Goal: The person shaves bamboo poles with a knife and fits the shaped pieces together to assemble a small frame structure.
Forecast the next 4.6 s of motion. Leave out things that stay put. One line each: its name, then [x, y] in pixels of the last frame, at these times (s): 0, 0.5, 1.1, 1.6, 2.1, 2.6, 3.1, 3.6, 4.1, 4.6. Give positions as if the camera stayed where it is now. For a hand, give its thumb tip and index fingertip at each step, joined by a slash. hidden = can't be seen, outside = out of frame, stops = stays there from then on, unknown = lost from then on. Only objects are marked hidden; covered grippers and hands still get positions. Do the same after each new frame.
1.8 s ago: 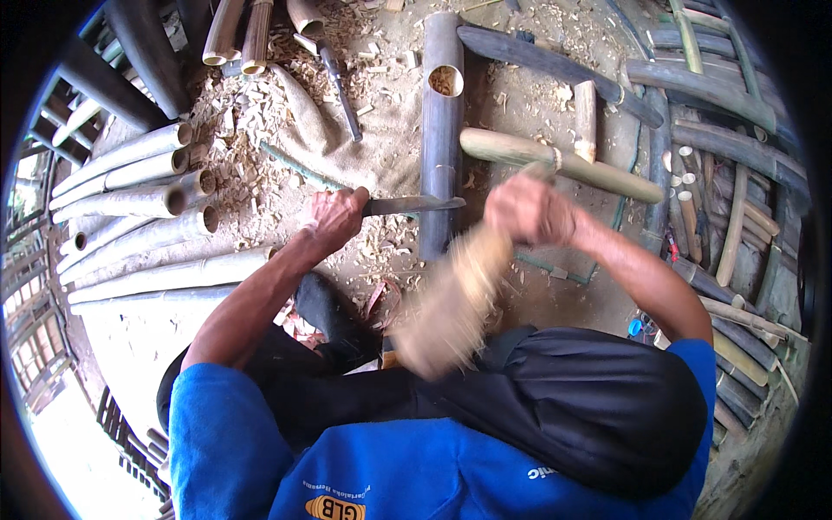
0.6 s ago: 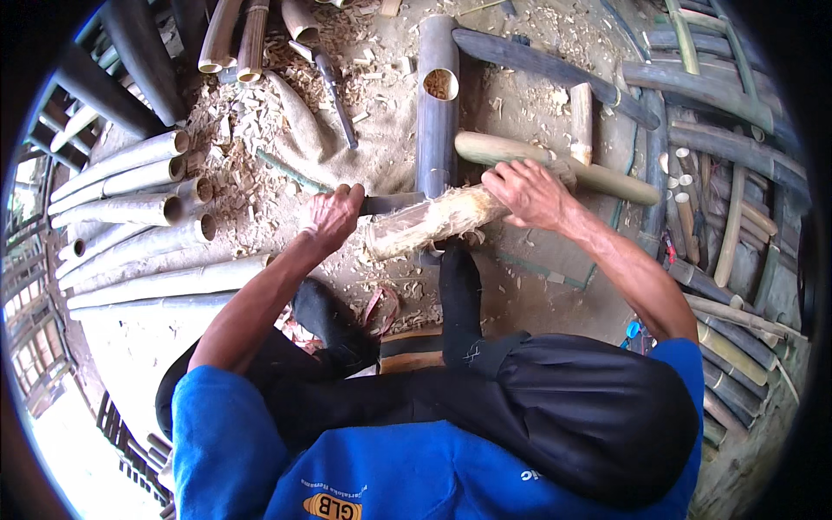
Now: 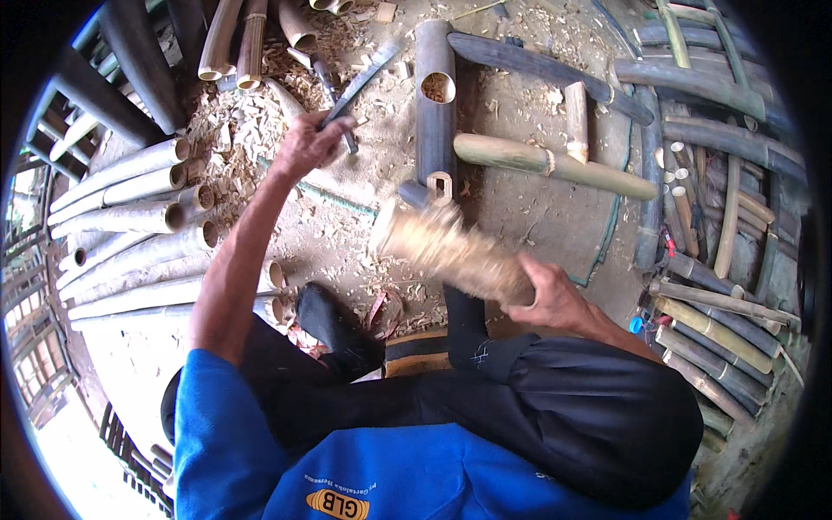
frayed wooden club mallet: [458, 255] [542, 165] [512, 105] [515, 104] [437, 199] [539, 162] [456, 255] [440, 258] [456, 211] [442, 284]
long straight knife with black handle: [351, 91] [397, 170] [397, 171] [406, 173] [398, 192] [389, 213] [386, 211] [380, 207] [381, 200] [400, 214]
left hand: [349, 128]/[350, 133] [389, 178]/[365, 180] [383, 181]/[363, 180] [388, 182]/[366, 184] [383, 187]/[368, 190] [361, 226]/[356, 212] [346, 208]/[346, 209] [345, 209]/[345, 206] [350, 201]/[352, 199] [371, 212]/[361, 213]
right hand: [510, 308]/[514, 265] [535, 227]/[555, 175] [495, 170]/[513, 109] [486, 177]/[507, 127] [462, 229]/[479, 183] [530, 212]/[535, 179] [503, 239]/[476, 201] [485, 245]/[465, 219] [494, 225]/[474, 194] [491, 293]/[469, 248]

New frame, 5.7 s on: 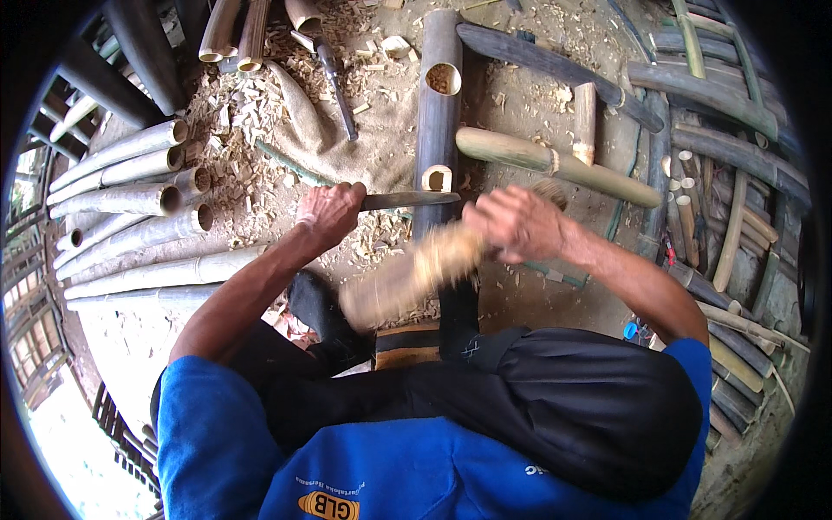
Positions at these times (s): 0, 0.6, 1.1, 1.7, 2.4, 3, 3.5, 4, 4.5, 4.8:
frayed wooden club mallet: [446, 256] [471, 197] [562, 167] [525, 222] [538, 220] [504, 169] [459, 161] [452, 185] [461, 162] [455, 211]
long straight knife with black handle: [393, 200] [371, 193] [400, 163] [396, 165] [384, 178] [387, 165] [387, 167] [382, 177] [380, 202] [379, 197]
left hand: [350, 199]/[349, 200] [366, 198]/[359, 191] [389, 172]/[368, 176] [387, 173]/[364, 174] [381, 190]/[356, 186] [372, 174]/[348, 176] [375, 175]/[354, 172] [366, 183]/[350, 177] [346, 209]/[346, 197] [341, 198]/[344, 195]
right hand: [494, 232]/[478, 207] [512, 203]/[501, 163] [554, 221]/[562, 186] [534, 268]/[553, 228] [532, 276]/[539, 239] [498, 229]/[527, 175] [464, 211]/[490, 159] [464, 227]/[486, 168] [491, 227]/[506, 175] [496, 226]/[471, 182]

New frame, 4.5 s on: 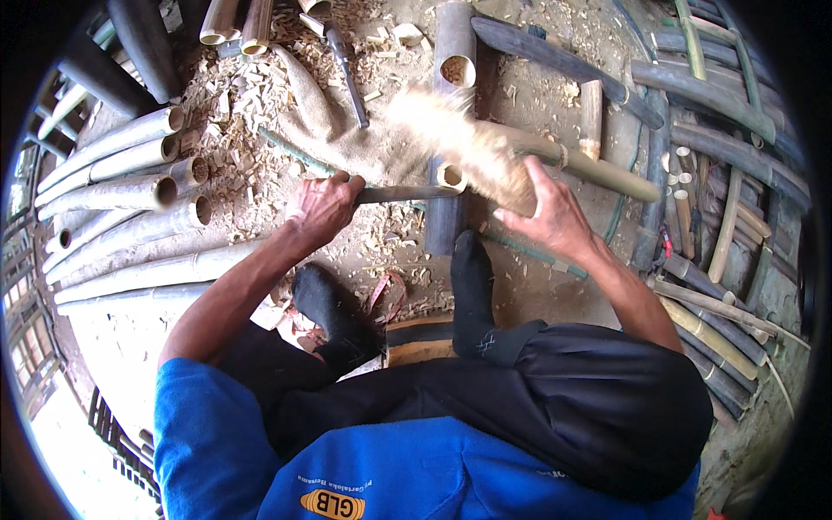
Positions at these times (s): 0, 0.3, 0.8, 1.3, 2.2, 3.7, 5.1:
frayed wooden club mallet: [476, 153] [466, 203] [453, 250] [448, 277] [479, 233] [485, 241] [542, 255]
long straight knife with black handle: [389, 194] [388, 188] [389, 186] [410, 197] [411, 187] [406, 185] [256, 157]
left hand: [353, 201]/[353, 189] [348, 189]/[350, 186] [350, 185]/[351, 183] [375, 192]/[369, 192] [369, 184]/[368, 179] [379, 185]/[397, 161] [326, 150]/[298, 141]
right hand: [506, 219]/[520, 167] [505, 217]/[484, 173] [490, 221]/[467, 193] [494, 283]/[474, 241] [515, 218]/[506, 186] [527, 240]/[520, 195] [560, 307]/[580, 283]

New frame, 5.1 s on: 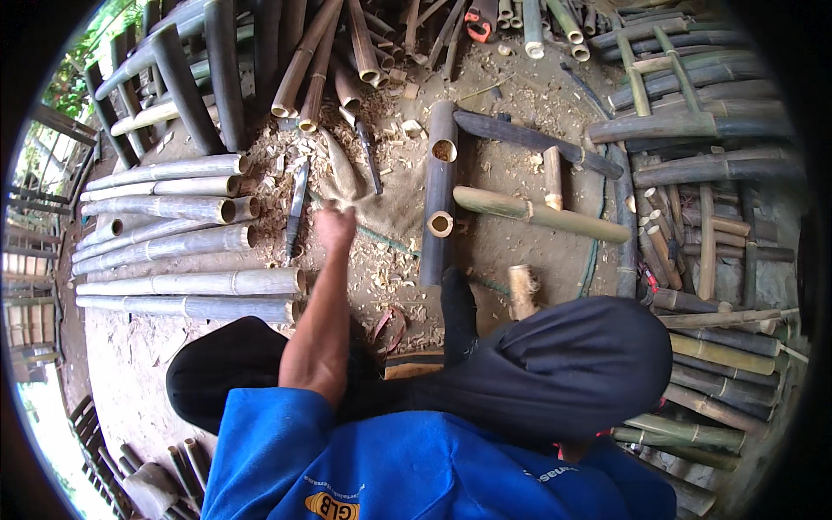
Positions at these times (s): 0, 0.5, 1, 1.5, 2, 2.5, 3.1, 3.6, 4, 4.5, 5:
short curved carving knife: [502, 110] [502, 110] [502, 110] [502, 110] [490, 103] [502, 98] [466, 256] [456, 235] [441, 229] [463, 292] [408, 253]
left hand: [343, 212]/[322, 204] [432, 276]/[408, 280] [441, 279]/[414, 280] [395, 182]/[388, 182] [447, 274]/[421, 268] [447, 272]/[420, 267] [485, 293]/[521, 258] [492, 244]/[511, 202] [492, 226]/[460, 178] [463, 281]/[485, 232] [375, 268]/[375, 255]
right hand: [545, 341]/[563, 320] [535, 346]/[552, 328] [534, 339]/[550, 323] [553, 149]/[560, 147] [496, 125]/[494, 108] [500, 115]/[507, 111] [473, 284]/[475, 278] [491, 251]/[484, 238] [483, 226]/[482, 221] [445, 269]/[439, 259] [432, 251]/[415, 256]

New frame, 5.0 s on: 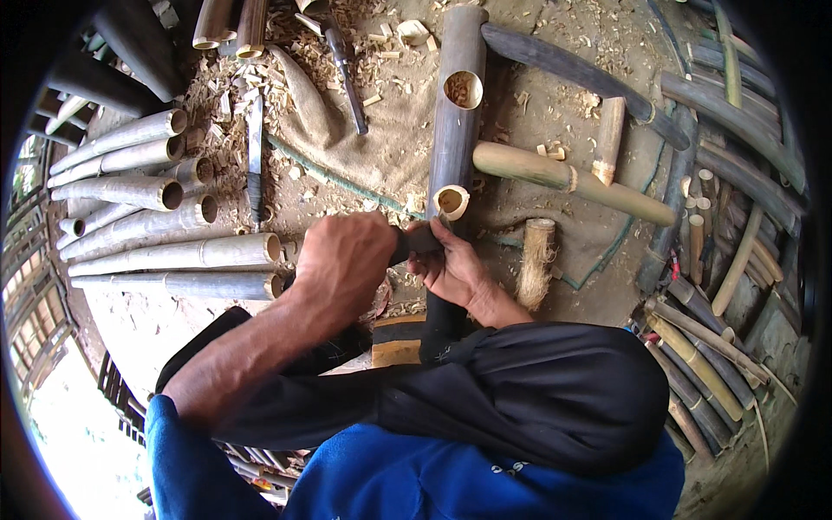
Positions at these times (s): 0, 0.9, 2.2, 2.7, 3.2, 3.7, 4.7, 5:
short curved carving knife: [410, 242] [426, 276] [445, 213] [450, 213] [412, 257] [409, 251] [416, 225] [509, 233]
left hand: [368, 260]/[367, 242] [402, 304]/[390, 285] [386, 226]/[385, 222] [400, 225]/[396, 224] [386, 277]/[376, 271] [408, 288]/[391, 277] [396, 240]/[381, 238] [497, 312]/[526, 282]
right hand: [443, 220]/[420, 228] [450, 232]/[435, 246] [452, 203]/[442, 202] [456, 196]/[441, 195] [442, 228]/[429, 237] [425, 217]/[422, 227] [444, 206]/[426, 207] [497, 245]/[492, 233]

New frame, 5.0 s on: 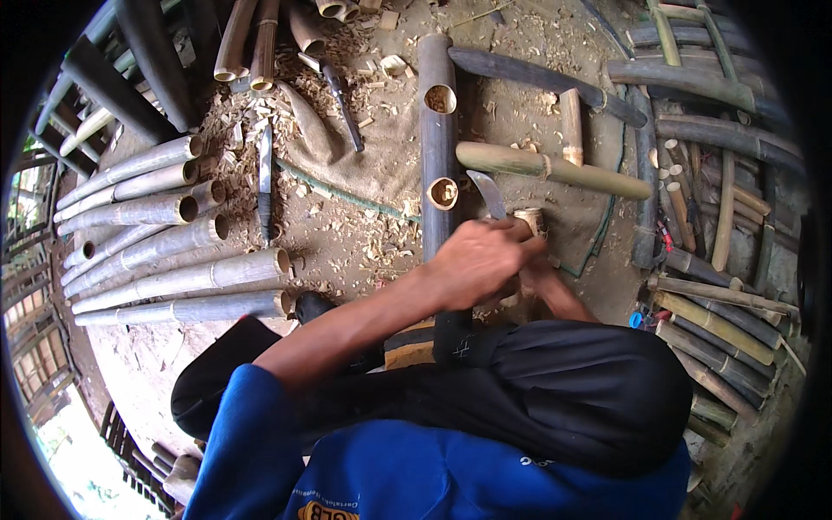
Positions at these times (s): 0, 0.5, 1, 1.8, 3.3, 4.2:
short curved carving knife: [498, 214] [466, 200] [472, 202] [457, 204] [503, 254] [395, 217]
left hand: [501, 290]/[523, 254] [506, 212]/[537, 173] [509, 223]/[537, 191] [503, 204]/[526, 161] [489, 242]/[505, 197] [421, 240]/[407, 239]
right hand: [490, 237]/[484, 229] [500, 204]/[495, 184] [498, 203]/[497, 189] [493, 196]/[488, 181] [467, 212]/[466, 199] [586, 163]/[580, 170]

